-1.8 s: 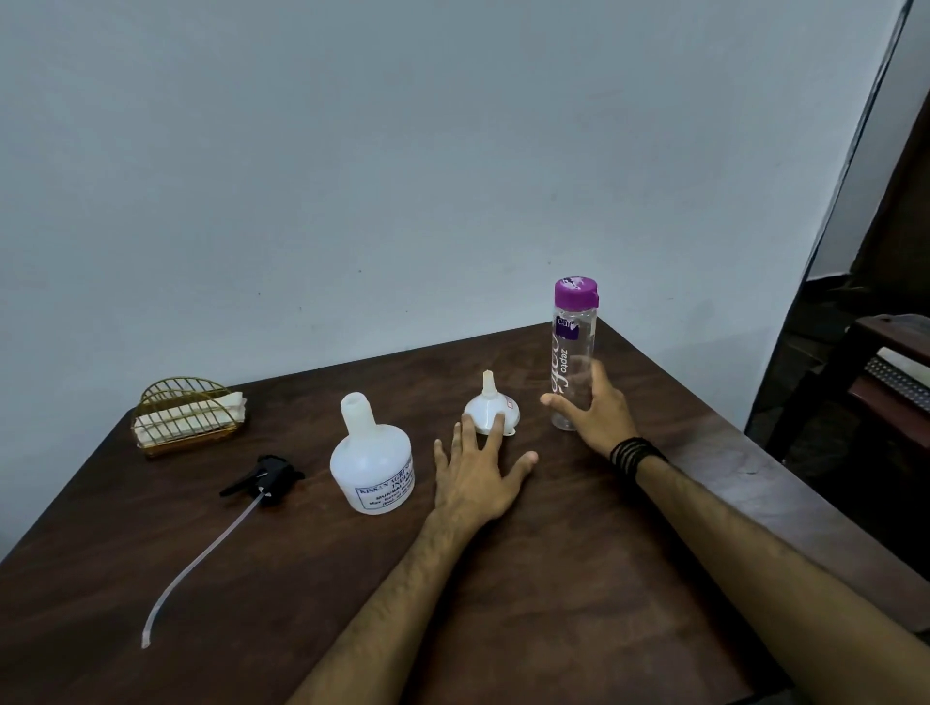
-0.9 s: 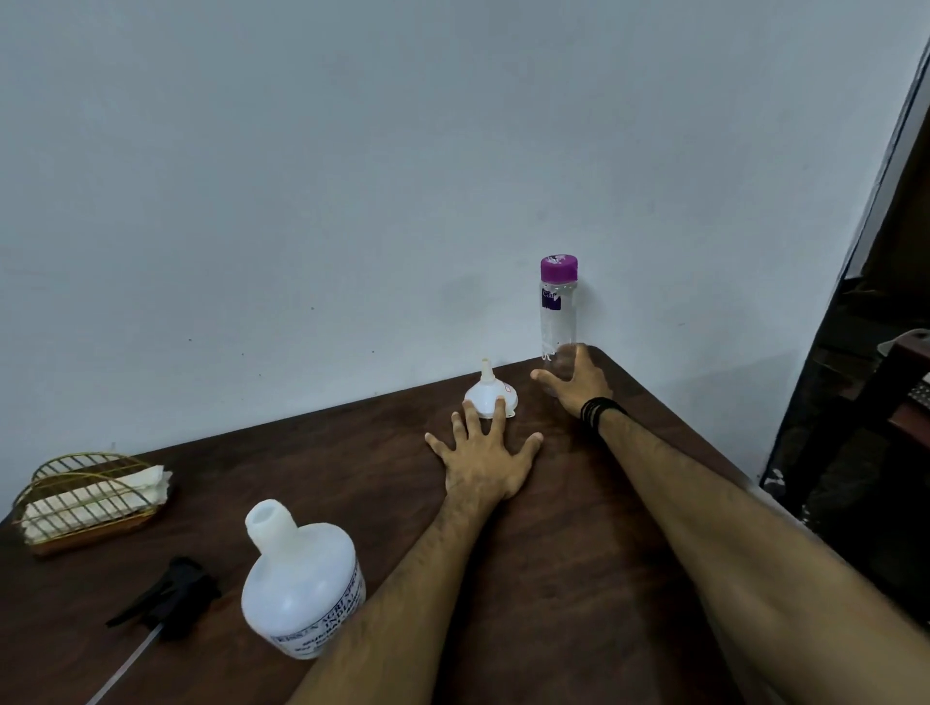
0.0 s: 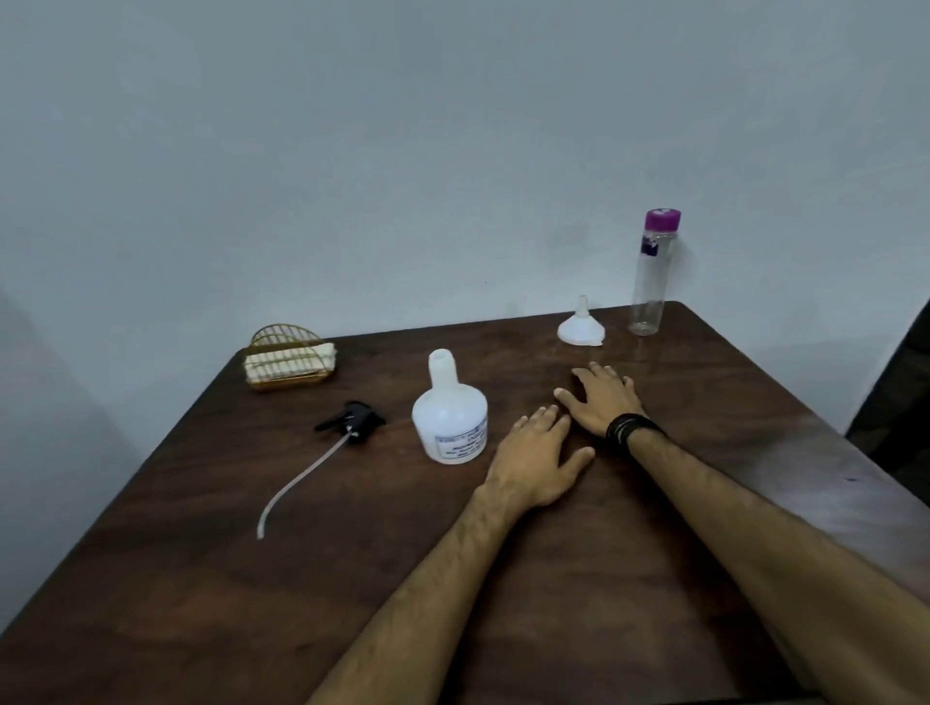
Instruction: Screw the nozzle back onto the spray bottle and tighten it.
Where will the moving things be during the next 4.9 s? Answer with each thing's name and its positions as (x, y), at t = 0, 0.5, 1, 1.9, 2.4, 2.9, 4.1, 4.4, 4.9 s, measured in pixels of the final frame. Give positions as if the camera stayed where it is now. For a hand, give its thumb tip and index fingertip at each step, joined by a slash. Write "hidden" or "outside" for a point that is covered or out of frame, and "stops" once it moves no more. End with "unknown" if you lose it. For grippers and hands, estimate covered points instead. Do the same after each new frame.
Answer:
black spray nozzle with tube: (356, 422) (374, 412) (365, 384) (338, 175) (407, 227) (440, 321) (452, 340) stops
left hand: (588, 448)/(566, 412) (380, 417)/(362, 398) (369, 385)/(361, 375) (334, 204)/(346, 198) (396, 256)/(402, 251) (448, 347)/(444, 333) (454, 361)/(444, 346) (447, 363)/(455, 346) (447, 360)/(460, 348)
right hand: (560, 389)/(576, 371) (480, 368)/(469, 380) (454, 392)/(451, 375) (440, 334)/(434, 318) (425, 358)/(430, 344) (429, 387)/(431, 381) (430, 398)/(431, 376) (436, 401)/(436, 376) (437, 394)/(447, 382)

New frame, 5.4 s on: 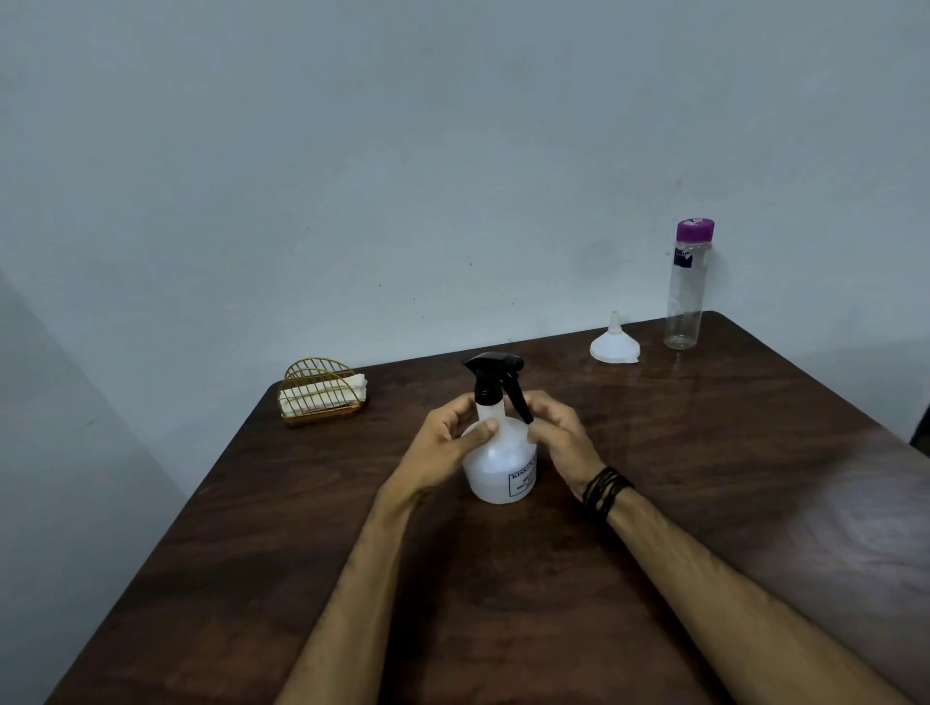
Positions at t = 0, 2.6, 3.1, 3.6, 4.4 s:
black spray nozzle with tube: (496, 375) (605, 450) (535, 411) (262, 414) (172, 459)
white spray bottle: (500, 459) (734, 528) (635, 512) (323, 512) (244, 539)
left hand: (494, 422)/(501, 399) (781, 509)/(709, 521) (695, 507)/(627, 497) (362, 513)/(293, 493) (372, 507)/(340, 463)

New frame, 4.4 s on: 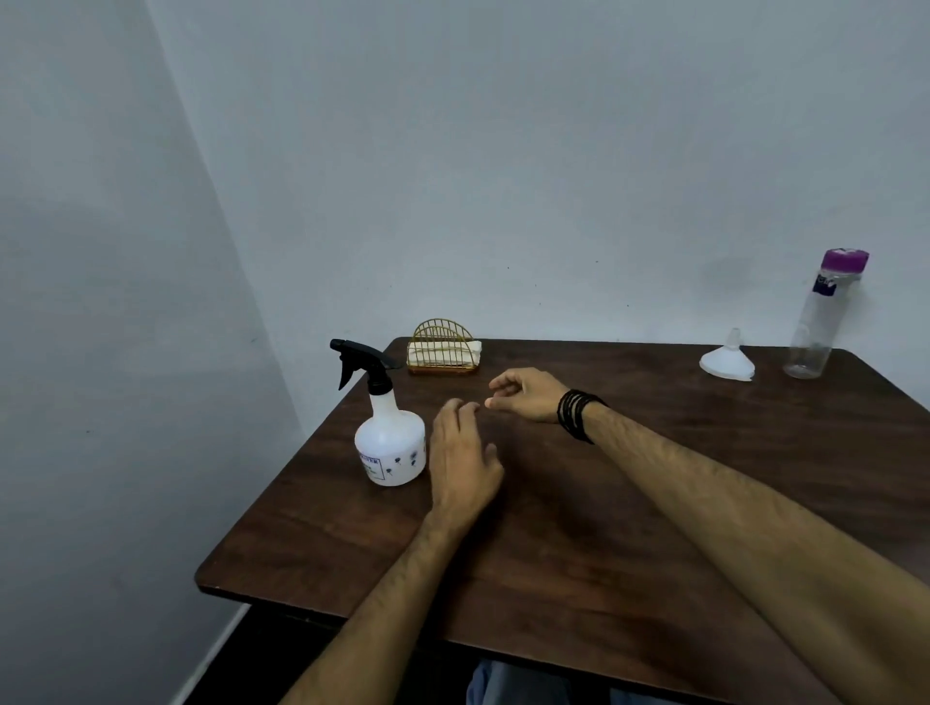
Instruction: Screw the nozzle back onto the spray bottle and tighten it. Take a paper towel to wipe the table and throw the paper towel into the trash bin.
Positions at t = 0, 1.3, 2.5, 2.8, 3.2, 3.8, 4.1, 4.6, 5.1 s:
white paper towel: hidden (462, 336) (547, 382) (569, 394) (607, 416) (613, 438) (579, 431) (582, 466) (564, 420)
left hand: (491, 443)/(471, 401) (478, 391)/(446, 379) (551, 359)/(549, 375) (556, 374)/(580, 388) (577, 413)/(584, 428) (543, 423)/(523, 398) (533, 419)/(520, 398) stops
right hand: (483, 403)/(489, 389) (480, 324)/(476, 326) (533, 338)/(536, 337) (560, 348)/(561, 343) (617, 365)/(616, 360) (615, 472)/(606, 442) (578, 444)/(569, 422) (573, 446)/(562, 444) (562, 434)/(563, 427)

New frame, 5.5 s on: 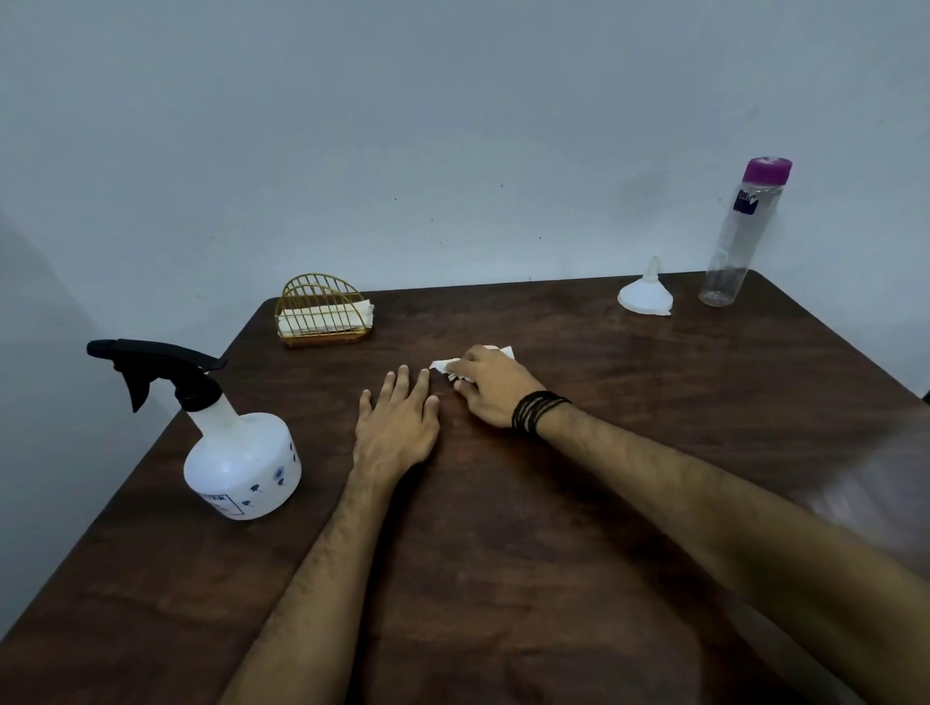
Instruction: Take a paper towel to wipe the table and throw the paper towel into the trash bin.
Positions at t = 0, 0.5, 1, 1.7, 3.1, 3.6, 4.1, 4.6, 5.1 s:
white paper towel: (456, 365) (505, 401) (583, 403) (600, 407) (475, 346) (425, 358) (455, 411) (474, 339) (418, 388)
left hand: (432, 395)/(422, 365) (433, 394)/(421, 366) (433, 395)/(421, 367) (433, 395)/(420, 367) (429, 394)/(410, 366) (420, 392)/(400, 365) (420, 395)/(401, 367) (420, 393)/(399, 368) (404, 398)/(380, 372)
right hand: (460, 381)/(451, 368) (520, 417)/(498, 412) (608, 420)/(579, 400) (622, 426)/(598, 409) (500, 361)/(468, 340) (447, 372)/(415, 357) (466, 439)/(448, 415) (481, 355)/(473, 342) (446, 411)/(414, 389)

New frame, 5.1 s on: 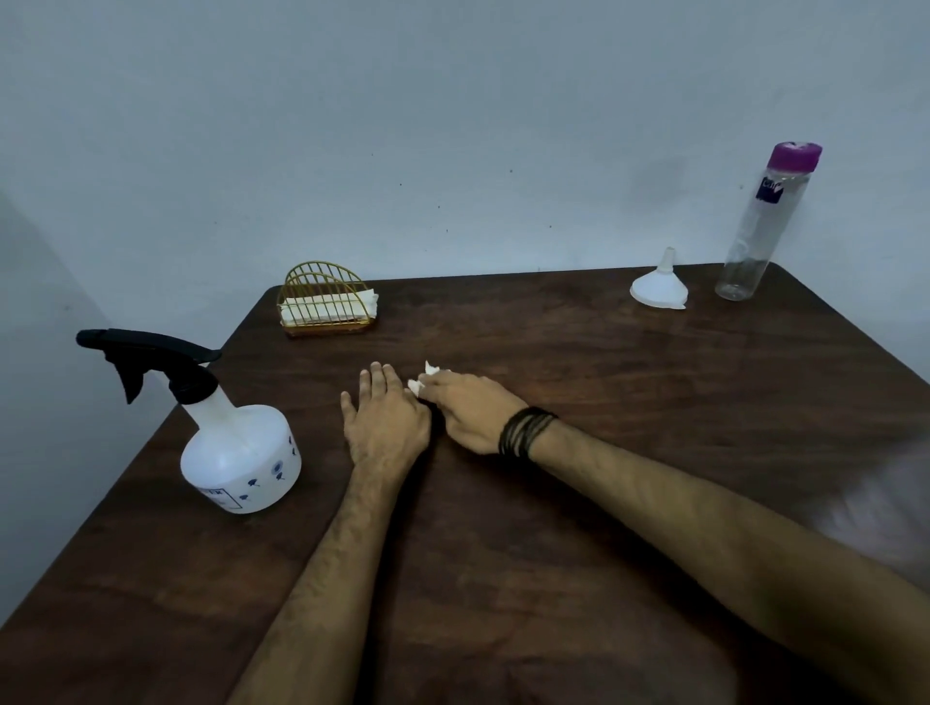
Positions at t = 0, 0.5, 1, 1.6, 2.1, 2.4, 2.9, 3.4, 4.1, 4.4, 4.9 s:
white paper towel: (421, 381) (440, 376) (574, 336) (555, 347) (569, 427) (655, 387) (453, 419) (496, 332) (583, 325) (574, 401) (600, 402)
left hand: (407, 391)/(383, 364) (413, 392)/(386, 365) (416, 392)/(390, 366) (416, 391)/(390, 366) (417, 392)/(389, 367) (417, 392)/(389, 368) (416, 390)/(390, 366) (422, 390)/(392, 365) (423, 389)/(391, 365) (441, 391)/(397, 369) (528, 433)/(487, 393)
right hand: (450, 406)/(417, 382) (478, 409)/(428, 375) (588, 361)/(568, 335) (563, 370)/(541, 350) (575, 467)/(553, 432) (659, 407)/(639, 386) (463, 444)/(441, 419) (496, 351)/(488, 344) (584, 343)/(578, 337) (584, 413)/(563, 408) (618, 396)/(594, 382)

